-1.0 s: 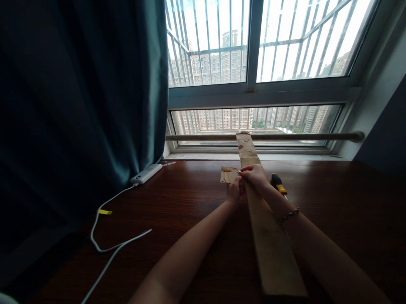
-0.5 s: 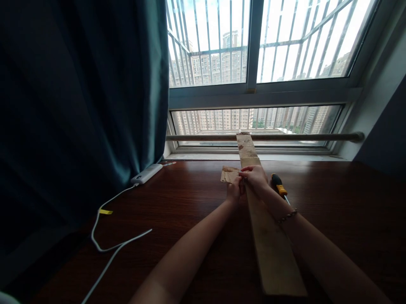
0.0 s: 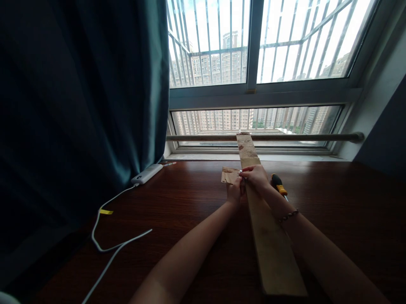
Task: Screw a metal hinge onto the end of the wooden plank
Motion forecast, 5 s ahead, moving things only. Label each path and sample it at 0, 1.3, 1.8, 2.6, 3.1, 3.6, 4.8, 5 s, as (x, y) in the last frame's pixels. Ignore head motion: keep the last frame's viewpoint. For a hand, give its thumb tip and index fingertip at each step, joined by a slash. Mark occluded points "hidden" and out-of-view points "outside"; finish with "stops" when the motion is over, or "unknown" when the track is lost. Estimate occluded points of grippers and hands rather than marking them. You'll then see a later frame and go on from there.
small square wood piece: (230, 176) (229, 177) (208, 183) (184, 189) (180, 191) stops

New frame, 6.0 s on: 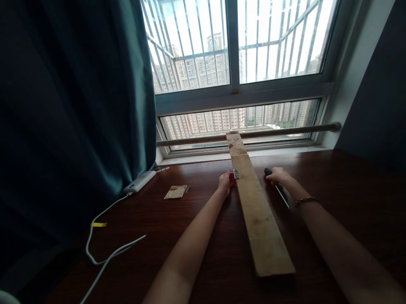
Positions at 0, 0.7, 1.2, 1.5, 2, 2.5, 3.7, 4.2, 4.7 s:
black and yellow screwdriver: (276, 183) (256, 148) (247, 152) (239, 153) (236, 152) (241, 154) (234, 153) (236, 154) (238, 152)
right hand: (267, 178)/(272, 177) (260, 142)/(263, 143) (251, 146)/(257, 146) (247, 149)/(254, 149) (246, 148)/(255, 142) (248, 147)/(255, 149) (248, 149)/(254, 146) (248, 149)/(255, 146) (251, 145)/(259, 143)

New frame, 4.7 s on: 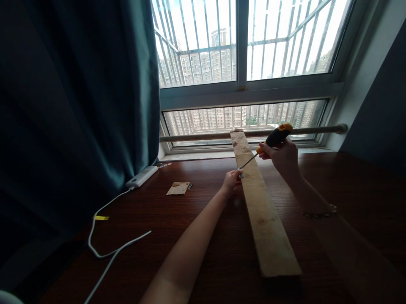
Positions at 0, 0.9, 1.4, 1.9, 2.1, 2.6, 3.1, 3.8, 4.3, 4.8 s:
black and yellow screwdriver: (263, 149) (256, 154) (257, 152) (279, 151) (275, 170) (272, 181) stops
right hand: (259, 143)/(267, 141) (252, 148)/(263, 143) (253, 149)/(263, 142) (275, 141)/(280, 143) (268, 163)/(273, 165) (266, 176)/(271, 176) (251, 166)/(251, 167) (242, 176)/(242, 174) (244, 167)/(244, 167) (242, 168)/(244, 167)

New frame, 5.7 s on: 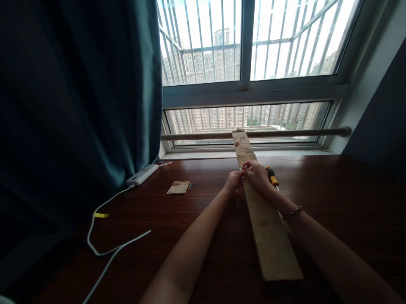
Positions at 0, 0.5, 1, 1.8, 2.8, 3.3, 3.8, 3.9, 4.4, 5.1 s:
metal hinge: (243, 176) (244, 176) (222, 169) (181, 182) (181, 185) stops
small metal screws: (244, 167) (249, 162) (252, 160) (251, 162) (251, 162) (228, 179) (228, 182) (229, 182) (226, 183) (195, 185)
left hand: (246, 169)/(244, 176) (245, 170)/(243, 176) (226, 172)/(222, 170) (181, 180)/(181, 179) (180, 185)/(178, 185) (227, 182)/(228, 181) (229, 187)/(230, 185) (230, 188)/(232, 186) (224, 187)/(225, 184) (193, 186)/(194, 188)
right hand: (245, 167)/(244, 168) (249, 161)/(248, 161) (251, 160)/(250, 161) (250, 162)/(250, 162) (251, 161)/(251, 162) (227, 178)/(228, 180) (223, 186)/(227, 182) (223, 186)/(227, 182) (225, 189)/(226, 180) (224, 188)/(228, 177)

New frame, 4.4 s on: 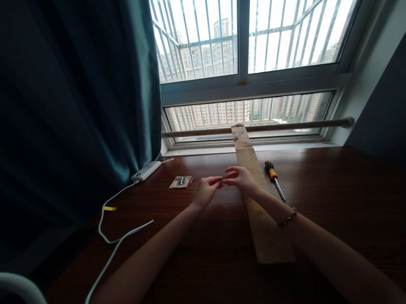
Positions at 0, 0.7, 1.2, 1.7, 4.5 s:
long wooden plank: (256, 193) (256, 193) (256, 193) (256, 193) (163, 163)
small metal screws: (224, 177) (195, 179) hidden hidden (194, 180)
left hand: (222, 180)/(223, 178) (193, 180)/(195, 183) (197, 180)/(197, 182) (198, 181)/(200, 181) (170, 164)/(160, 156)
right hand: (222, 182)/(224, 173) (222, 181)/(226, 171) (223, 180)/(226, 171) (226, 170)/(229, 170) (286, 195)/(284, 194)

